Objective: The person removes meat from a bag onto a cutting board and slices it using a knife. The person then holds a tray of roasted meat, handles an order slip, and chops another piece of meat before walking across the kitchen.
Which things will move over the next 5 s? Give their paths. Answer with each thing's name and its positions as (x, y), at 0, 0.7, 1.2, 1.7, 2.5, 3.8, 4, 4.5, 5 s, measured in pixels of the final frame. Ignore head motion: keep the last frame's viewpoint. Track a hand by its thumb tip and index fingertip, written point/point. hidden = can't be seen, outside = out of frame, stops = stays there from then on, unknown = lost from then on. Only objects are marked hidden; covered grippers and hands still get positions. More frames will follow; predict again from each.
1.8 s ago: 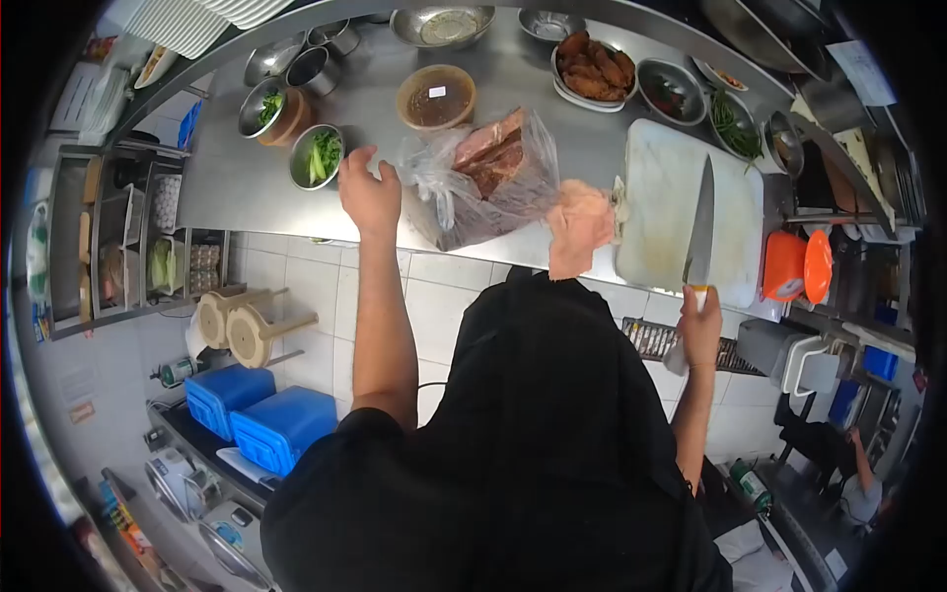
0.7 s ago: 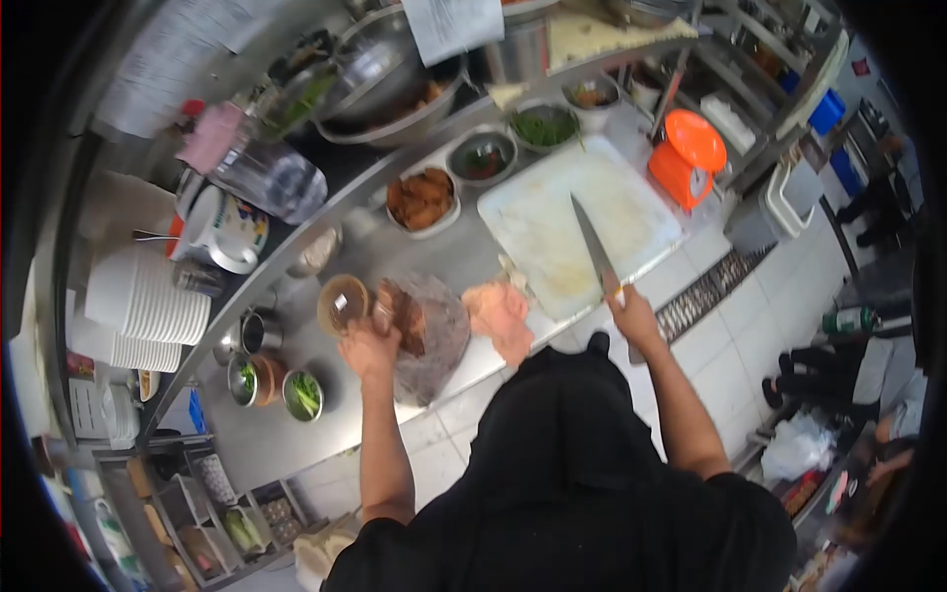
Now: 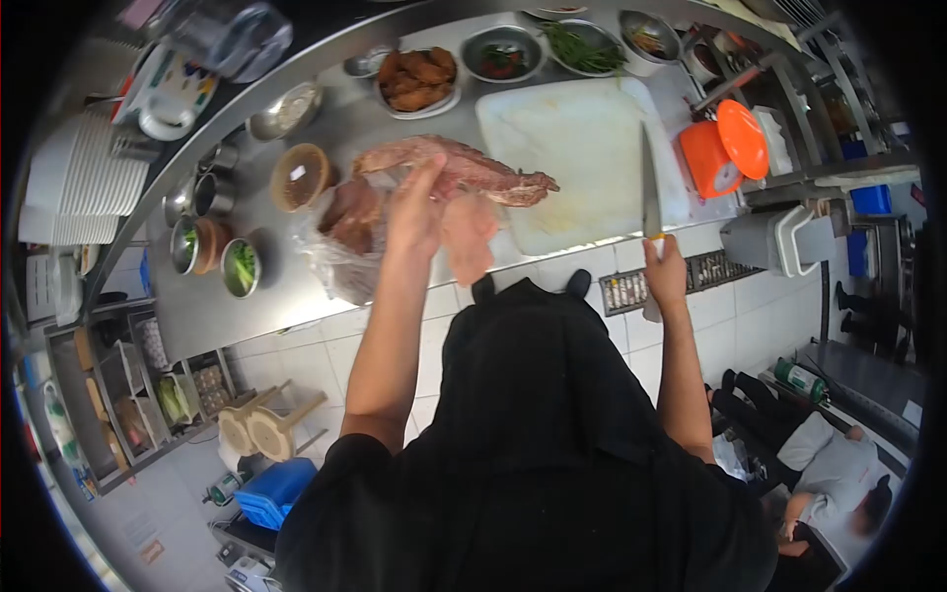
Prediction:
large kitchen knife: (653, 215) (630, 201) (601, 201) (578, 177) (670, 216) (655, 209) (659, 207) (644, 187) (702, 216)
long strip of meat: (444, 166) (568, 182) (547, 183) (520, 182) (520, 194) stops
cut portion of meat: hidden hidden hidden (609, 167) (606, 180) (641, 182) (644, 182) (641, 177) (653, 171)
left hand: (435, 159)/(438, 161) (580, 203)/(578, 170) (570, 195)/(569, 174) (551, 194)/(547, 174) (610, 155)/(591, 170) (627, 201)/(617, 175) (628, 200)/(619, 178) (622, 199)/(618, 171) (635, 184)/(640, 154)
right hand: (648, 241)/(660, 243) (650, 241)/(658, 230) (616, 241)/(628, 234) (591, 214)/(604, 207) (673, 254)/(682, 250) (675, 260)/(680, 252) (682, 264)/(685, 253) (662, 229)/(663, 218) (707, 262)/(714, 256)

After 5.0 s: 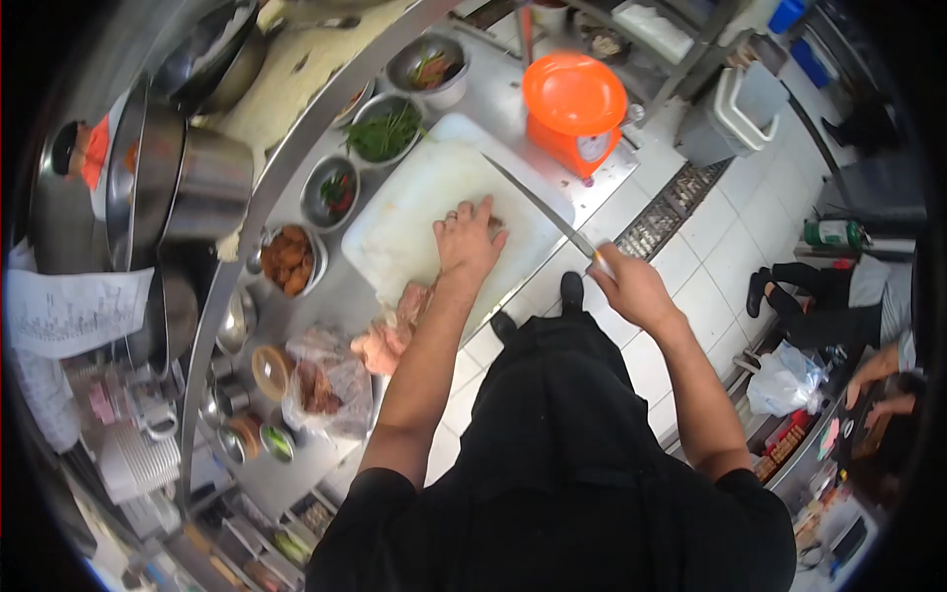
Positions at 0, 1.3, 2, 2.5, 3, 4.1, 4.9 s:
large kitchen knife: (565, 228) (728, 282) (544, 233) (519, 257) (496, 250) (476, 242) (468, 245)
cut portion of meat: (485, 225) (519, 238) (470, 259) (464, 249) (464, 245) (455, 247) (456, 251)
left hand: (492, 235)/(479, 203) (623, 232)/(615, 208) (469, 270)/(461, 243) (474, 251)/(453, 242) (471, 252)/(451, 242) (466, 252)/(449, 243) (458, 259)/(447, 248)
right hand: (595, 274)/(605, 258) (741, 309)/(746, 311) (584, 263)/(593, 248) (571, 284)/(577, 269) (539, 270)/(545, 259) (513, 264)/(521, 250) (509, 270)/(517, 257)

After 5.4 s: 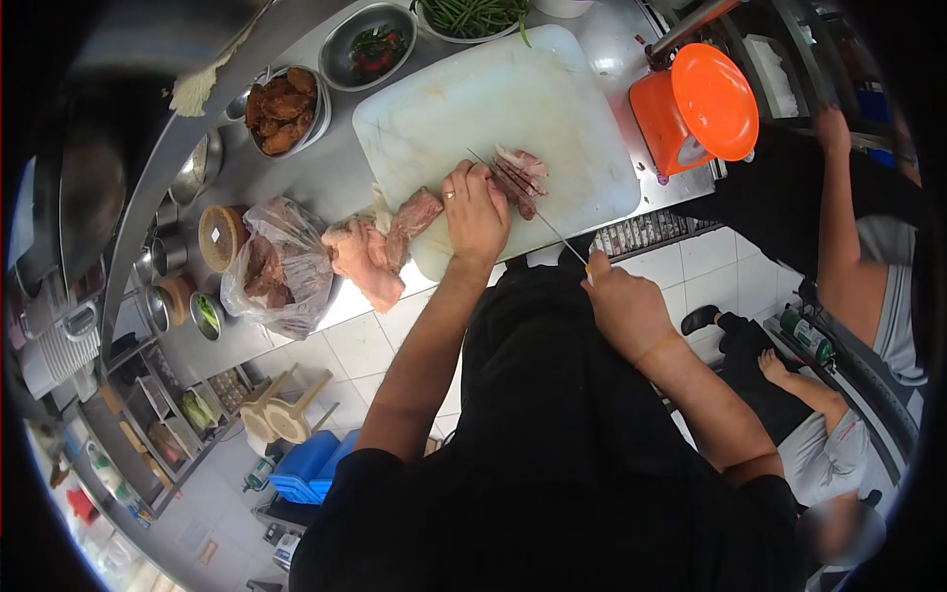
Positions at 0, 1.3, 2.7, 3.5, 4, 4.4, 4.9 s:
large kitchen knife: (549, 225) (515, 193) (531, 226) (494, 184) (522, 220) (498, 189) (518, 223)
cut portion of meat: (509, 182) (503, 181) (500, 180) (484, 181) (494, 177) stops
left hand: (491, 185)/(487, 169) (486, 184)/(480, 170) (473, 189)/(463, 170) (471, 198)/(465, 177) stops
right hand: (589, 289)/(604, 276) (545, 238)/(559, 230) (565, 278)/(581, 264) (525, 222)/(541, 201) (559, 271)/(573, 254) (526, 233)/(542, 215) (557, 274)/(572, 255)

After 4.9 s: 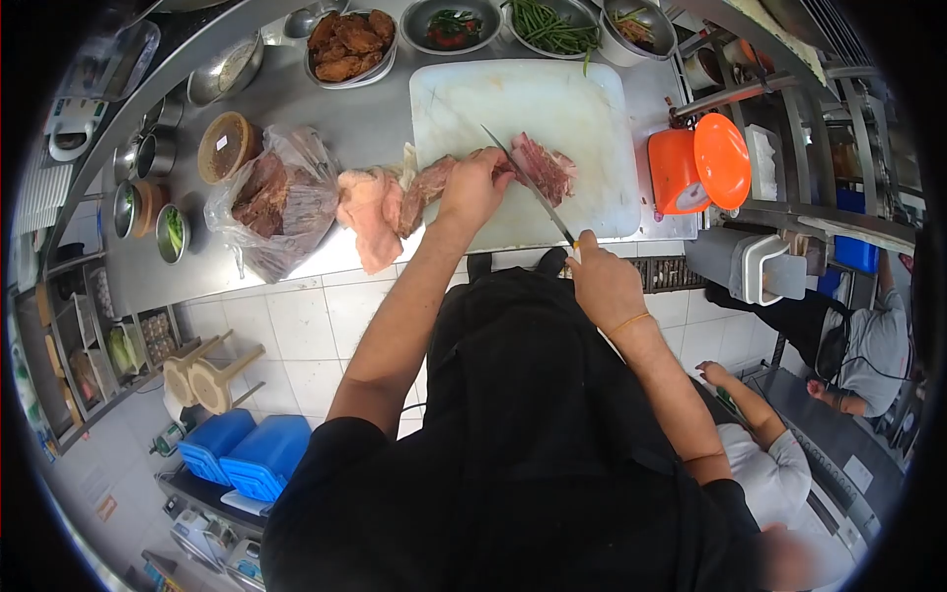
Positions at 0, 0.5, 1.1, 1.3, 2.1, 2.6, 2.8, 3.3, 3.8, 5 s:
large kitchen knife: (547, 209) (541, 199) (545, 200) (549, 213) (524, 181) (531, 205) (562, 211) (577, 239) (570, 239) (580, 252)
cut portion of meat: (533, 167) (532, 166) (536, 169) (536, 170) (536, 166) (535, 168) (537, 167) (545, 173) (539, 172) (547, 181)
left hand: (508, 175)/(502, 162) (508, 171)/(502, 159) (513, 178)/(505, 166) (510, 178)/(503, 167) (498, 167)/(498, 153) (494, 172)/(497, 154) (501, 171)/(508, 147) (511, 180)/(527, 147) (507, 187)/(508, 156) (506, 191)/(513, 178)
right hand: (572, 262)/(589, 248) (561, 245)/(576, 232) (562, 251)/(579, 236) (569, 265)/(586, 249) (539, 226)/(554, 214) (546, 252)/(562, 238) (575, 272)/(594, 258) (590, 292)/(607, 282) (585, 294)/(603, 282) (597, 306)/(610, 296)

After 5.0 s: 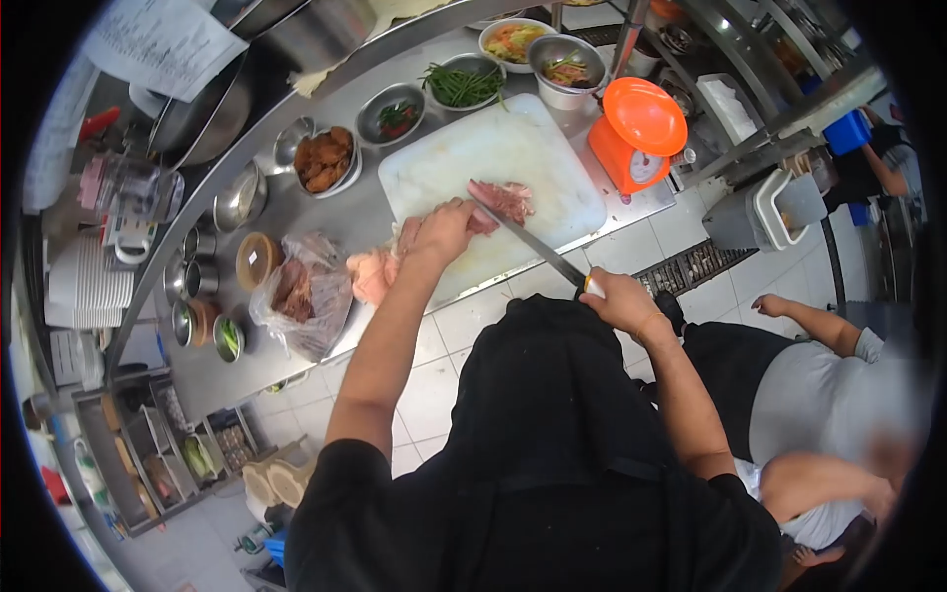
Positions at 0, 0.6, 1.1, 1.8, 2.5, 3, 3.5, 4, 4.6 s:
large kitchen knife: (550, 256) (547, 250) (533, 246) (528, 246) (536, 225) (565, 207) (466, 206) (479, 214) (479, 214)
cut portion of meat: (493, 207) (495, 205) (487, 211) (483, 218) (497, 207) (530, 175) stops
left hand: (470, 230)/(472, 218) (480, 240)/(476, 196) (470, 233)/(458, 211) (470, 229)/(453, 216) (484, 211)/(477, 212) (503, 190)/(488, 180) (436, 324)/(422, 315) (142, 420)/(128, 398) unknown
right hand: (584, 297)/(595, 285) (579, 293)/(592, 279) (562, 284)/(573, 270) (557, 285)/(569, 270) (565, 266)/(580, 254) (595, 255)/(609, 244) (507, 251)/(500, 210) (201, 293)/(192, 234) unknown

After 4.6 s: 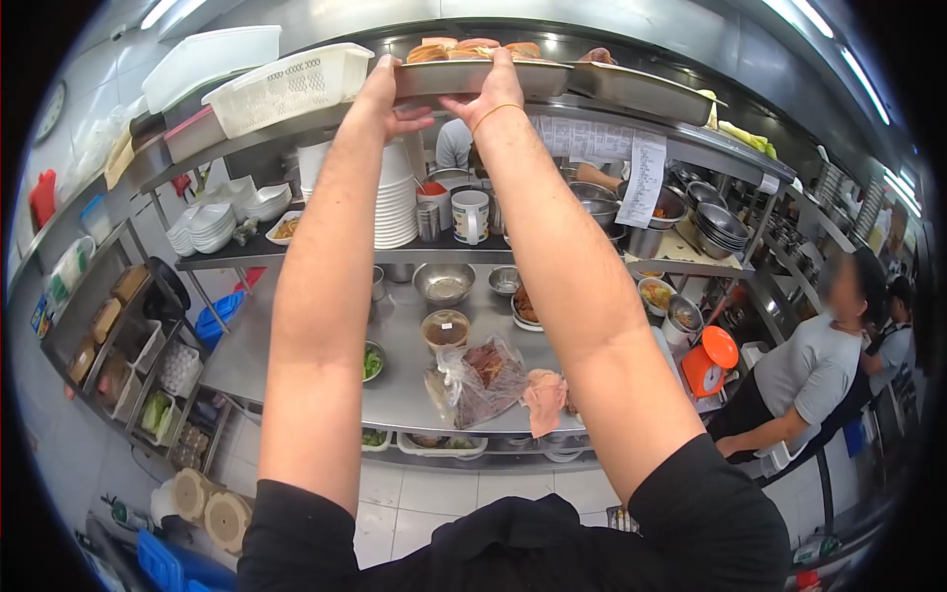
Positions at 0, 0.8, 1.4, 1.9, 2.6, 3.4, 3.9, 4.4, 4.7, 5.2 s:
metal tray of roasted meat: (476, 73) (533, 206) (490, 461) (459, 484) (420, 500) (273, 441) (252, 418) (276, 381) (275, 372) (275, 371)
left hand: (403, 59)/(403, 76) (391, 147)/(446, 144) (366, 437)/(400, 420) (338, 471)/(364, 449) (303, 504)/(322, 477) (213, 446)/(228, 435) (205, 428)/(219, 421) (232, 397)/(250, 390) (231, 393)/(254, 393) (348, 514)/(340, 511)
right hand: (501, 45)/(484, 59) (621, 273)/(574, 236) (572, 505)/(541, 487) (546, 515)/(512, 501) (510, 517)/(477, 505) (325, 465)/(320, 468) (287, 432)/(285, 435) (315, 426)/(320, 429) (432, 510)/(446, 515) (473, 564)/(470, 571)

